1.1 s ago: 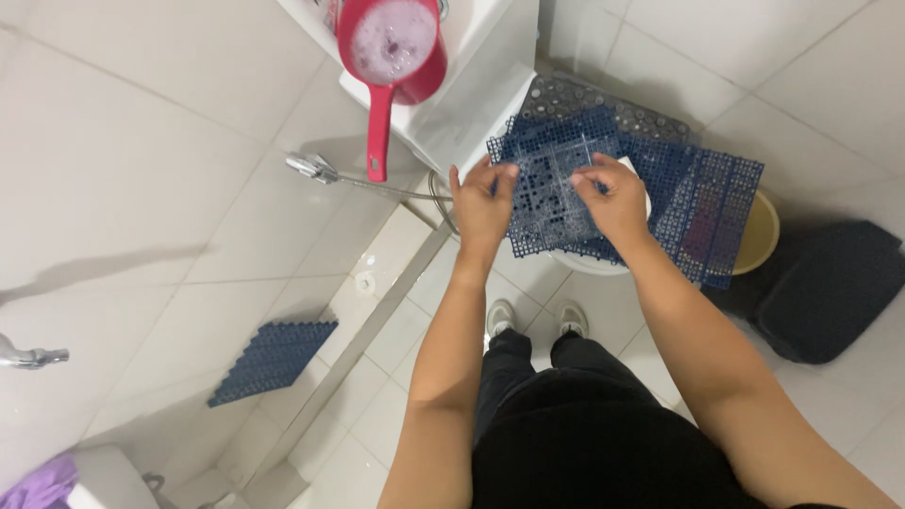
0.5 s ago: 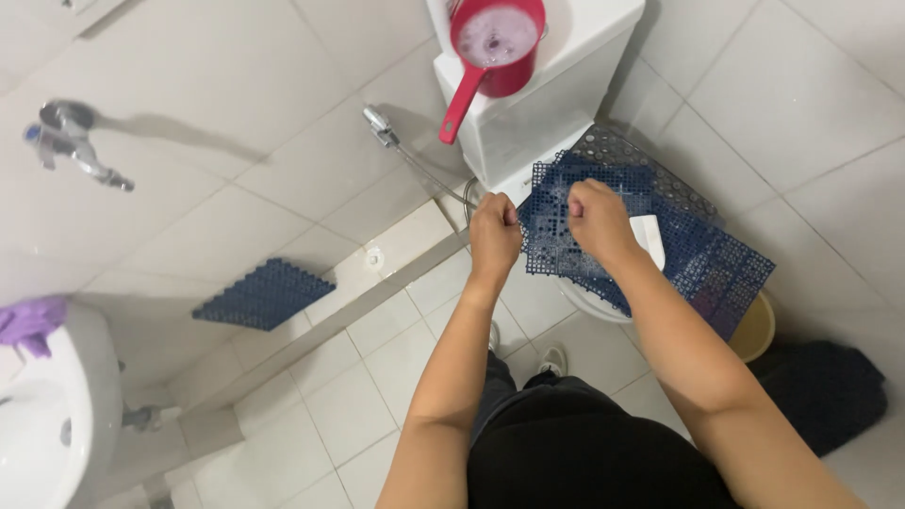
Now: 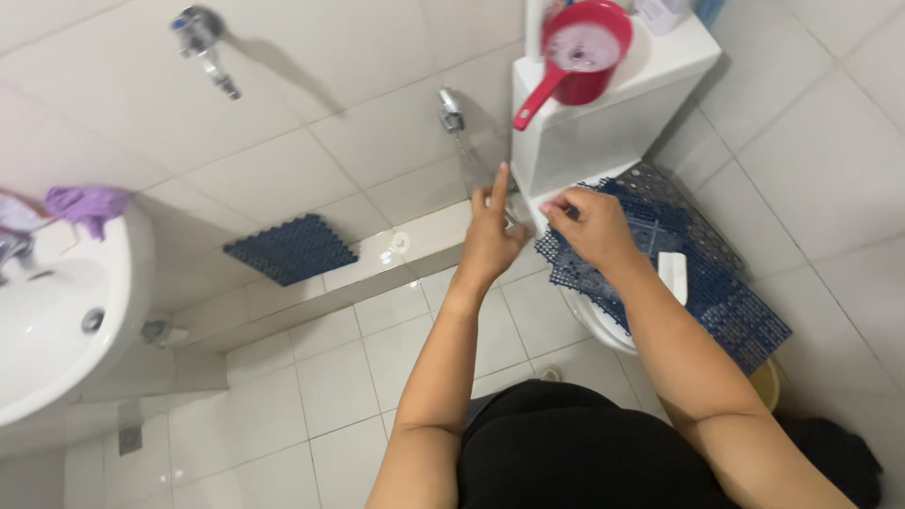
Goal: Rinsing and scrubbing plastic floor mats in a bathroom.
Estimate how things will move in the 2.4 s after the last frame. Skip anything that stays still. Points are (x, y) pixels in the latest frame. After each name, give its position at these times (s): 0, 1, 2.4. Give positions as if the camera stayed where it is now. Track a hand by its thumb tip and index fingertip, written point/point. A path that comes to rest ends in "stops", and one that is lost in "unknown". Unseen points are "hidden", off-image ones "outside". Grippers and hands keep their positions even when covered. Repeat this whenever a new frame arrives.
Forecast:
left hand: (520, 214)/(504, 206) (88, 440)/(37, 432) outside
right hand: (544, 220)/(551, 203) (82, 463)/(36, 440) outside

